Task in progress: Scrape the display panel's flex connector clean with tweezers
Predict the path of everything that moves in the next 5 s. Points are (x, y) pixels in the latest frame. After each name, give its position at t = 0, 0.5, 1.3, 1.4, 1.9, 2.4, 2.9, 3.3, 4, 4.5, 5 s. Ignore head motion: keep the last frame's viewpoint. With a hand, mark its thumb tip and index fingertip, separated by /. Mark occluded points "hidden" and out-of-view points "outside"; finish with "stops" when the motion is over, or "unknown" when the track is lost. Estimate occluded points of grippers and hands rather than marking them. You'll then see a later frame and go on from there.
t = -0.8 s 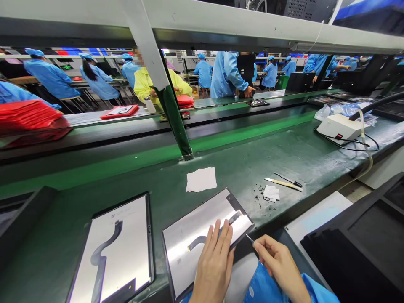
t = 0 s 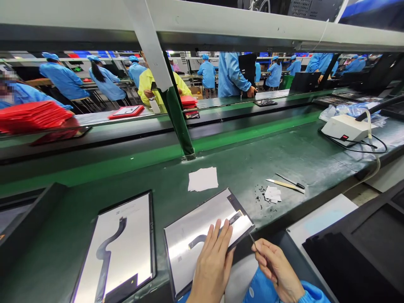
metal tweezers: (253, 241) (258, 241) (252, 241) (252, 241) (250, 241) (251, 243) (255, 241) (258, 238) (268, 233) (276, 225) (283, 215)
right hand: (255, 239)/(252, 250) (259, 238)/(256, 249) (256, 248)/(253, 248) (256, 248)/(252, 245) (254, 246)/(251, 250) (253, 242)/(250, 254) (257, 240)/(253, 250) (260, 237)/(256, 247) (267, 230)/(265, 241) (274, 221)/(272, 230) (280, 214)/(280, 223)

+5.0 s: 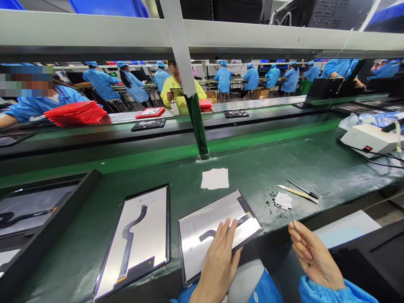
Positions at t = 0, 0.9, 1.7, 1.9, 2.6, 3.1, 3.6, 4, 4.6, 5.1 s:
metal tweezers: (294, 221) (313, 212) (326, 201) (330, 198) (338, 195) (298, 211) (244, 249) (240, 252) stops
left hand: (233, 246)/(237, 221) (232, 246)/(237, 221) (233, 246)/(237, 221) (232, 247)/(236, 221) (233, 246)/(236, 221) (243, 249)/(244, 231) (226, 239)/(232, 249) (228, 232)/(231, 241) (229, 233)/(233, 243) (239, 229)/(240, 236)
right hand: (290, 220)/(290, 229) (307, 216)/(310, 217) (322, 199)/(326, 205) (325, 196)/(329, 201) (331, 192)/(337, 198) (298, 212)/(298, 223) (243, 248)/(248, 263) (242, 251)/(242, 262) (243, 253)/(241, 264) (244, 256)/(240, 268)

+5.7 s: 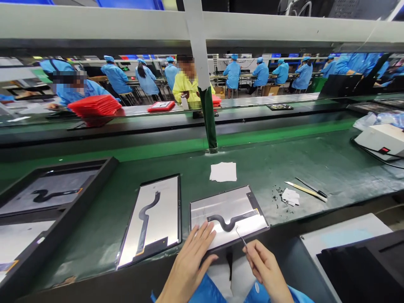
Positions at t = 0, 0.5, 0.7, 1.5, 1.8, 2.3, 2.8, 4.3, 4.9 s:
metal tweezers: (244, 242) (247, 243) (249, 242) (257, 240) (260, 239) (264, 236) (268, 235) (243, 246) (236, 246)
left hand: (213, 250)/(218, 231) (212, 248)/(218, 231) (212, 249)/(218, 231) (212, 249)/(218, 231) (212, 249)/(218, 230) (212, 249)/(218, 230) (212, 249)/(218, 231) (229, 234)/(234, 242) (227, 231)/(230, 237)
right hand: (248, 245)/(243, 256) (249, 244)/(244, 254) (251, 243)/(246, 253) (258, 239)/(257, 252) (261, 237)/(259, 250) (265, 235)/(262, 246) (268, 232)/(265, 242) (245, 249)/(242, 254) (238, 249)/(236, 257)

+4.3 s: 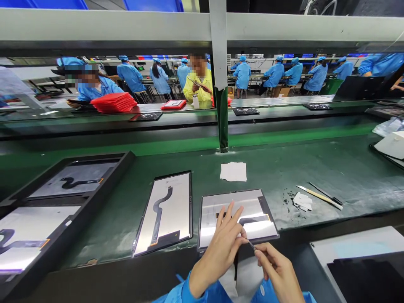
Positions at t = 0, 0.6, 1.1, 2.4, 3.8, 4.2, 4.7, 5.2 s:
metal tweezers: (252, 246) (245, 246) (245, 245) (249, 245) (264, 244) (273, 241) (277, 239) (281, 236)
display panel with flex cable: (237, 219) (238, 218) (237, 218) (238, 218) (241, 216) (243, 214) stops
left hand: (238, 233)/(244, 241) (236, 230)/(239, 236) (235, 230)/(239, 238) (239, 228)/(245, 229) (220, 248)/(226, 230) (224, 244)/(231, 226) stops
right hand: (255, 249)/(250, 254) (248, 249)/(245, 257) (250, 250)/(244, 262) (252, 248)/(248, 259) (266, 240)/(261, 255) (274, 236)/(267, 249) (275, 234)/(271, 246) (282, 231)/(280, 247)

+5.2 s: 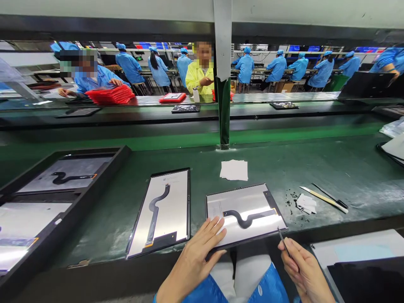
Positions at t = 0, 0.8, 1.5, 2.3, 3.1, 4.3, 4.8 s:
metal tweezers: (283, 241) (293, 239) (306, 241) (318, 236) (330, 230) (243, 248) (244, 245)
left hand: (221, 246)/(229, 228) (221, 246)/(229, 229) (221, 246)/(228, 229) (221, 246)/(228, 229) (221, 247)/(229, 229) (237, 231)/(241, 241) (232, 235)/(239, 245)
right hand: (285, 236)/(281, 251) (294, 234)/(289, 247) (303, 232)/(299, 242) (309, 231)/(311, 235) (321, 222)/(321, 228) (246, 252)/(244, 263) (246, 248)/(243, 254)

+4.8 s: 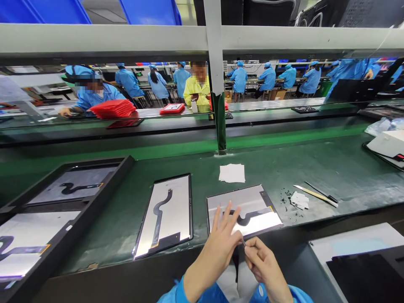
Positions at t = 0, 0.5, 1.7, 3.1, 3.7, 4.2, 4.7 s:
metal tweezers: (244, 242) (245, 241) (254, 247) (281, 237) (293, 234) (300, 226) (309, 221)
left hand: (232, 233)/(239, 242) (234, 231)/(239, 239) (221, 247)/(226, 231) stops
right hand: (245, 244)/(243, 252) (248, 244)/(246, 253) (255, 242)/(249, 258) (279, 231)/(279, 245) (291, 225)/(290, 239) (298, 221)/(299, 233) (306, 217)/(306, 226)

